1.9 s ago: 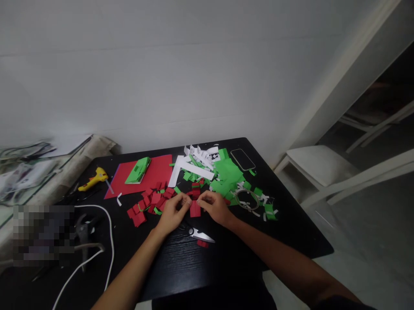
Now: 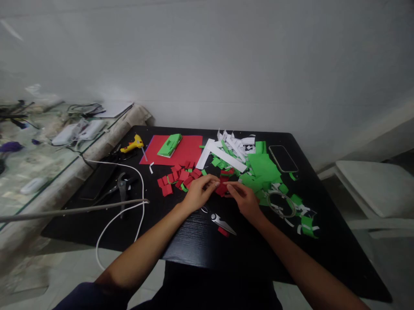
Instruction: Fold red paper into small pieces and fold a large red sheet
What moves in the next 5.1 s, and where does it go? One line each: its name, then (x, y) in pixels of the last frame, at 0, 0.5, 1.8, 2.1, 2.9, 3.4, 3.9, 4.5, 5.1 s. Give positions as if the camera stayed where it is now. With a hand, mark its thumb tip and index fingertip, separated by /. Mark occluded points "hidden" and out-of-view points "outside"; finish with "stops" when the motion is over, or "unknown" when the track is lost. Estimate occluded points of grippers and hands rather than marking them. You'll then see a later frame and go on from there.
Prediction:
right hand: (227, 185)/(223, 185) (225, 189)/(226, 185) (224, 192)/(226, 186) (225, 189)/(226, 186) (227, 188)/(224, 187) (222, 193)/(223, 187) (224, 192)/(224, 185) (227, 189)/(227, 186) (223, 191)/(223, 186)

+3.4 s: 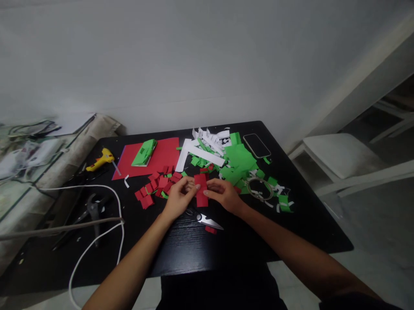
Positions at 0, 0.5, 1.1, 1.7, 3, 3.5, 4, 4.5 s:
right hand: (201, 195)/(202, 188) (203, 192)/(203, 185) (205, 189)/(206, 186) (202, 192)/(203, 186) (203, 190)/(206, 186) (204, 191)/(204, 186) (203, 190)/(203, 186) (205, 187)/(205, 187)

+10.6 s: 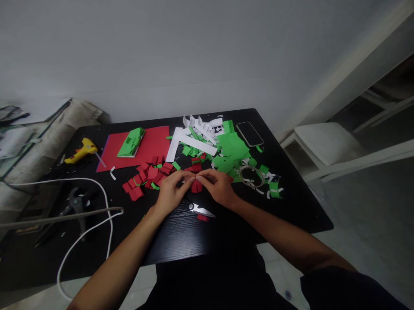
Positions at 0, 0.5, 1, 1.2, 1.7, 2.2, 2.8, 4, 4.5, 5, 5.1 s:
small folded red paper strip: (197, 184) (196, 183) (196, 183) (197, 184) (195, 181) (196, 180) (196, 181) (195, 180) (193, 174) stops
left hand: (193, 179)/(194, 177) (193, 179)/(194, 177) (192, 178)/(192, 178) (193, 179)/(193, 180) (191, 176)/(190, 178) (191, 176)/(191, 176) (191, 179)/(192, 173) (187, 172)/(184, 168) (192, 177)/(187, 166) (188, 175)/(186, 173) (188, 175)/(187, 174)
right hand: (196, 178)/(196, 177) (197, 177)/(196, 177) (197, 176)/(197, 177) (196, 179)/(196, 179) (198, 175)/(198, 176) (198, 175)/(199, 176) (201, 169)/(197, 173) (195, 178)/(197, 173) (196, 178)/(199, 170) (196, 182)/(194, 170) (194, 186)/(192, 172)

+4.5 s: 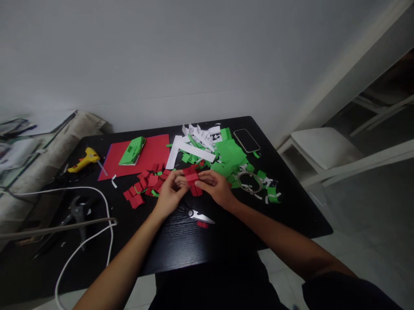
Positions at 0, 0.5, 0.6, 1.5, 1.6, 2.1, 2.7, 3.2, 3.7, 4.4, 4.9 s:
left hand: (191, 184)/(186, 173) (187, 182)/(186, 180) (187, 182)/(186, 180) (191, 186)/(191, 181) (191, 186)/(190, 181) (192, 188)/(188, 180) (191, 185)/(190, 178) (188, 183)/(189, 181) (192, 185)/(190, 182) (192, 182)/(187, 186) (193, 182)/(190, 177)

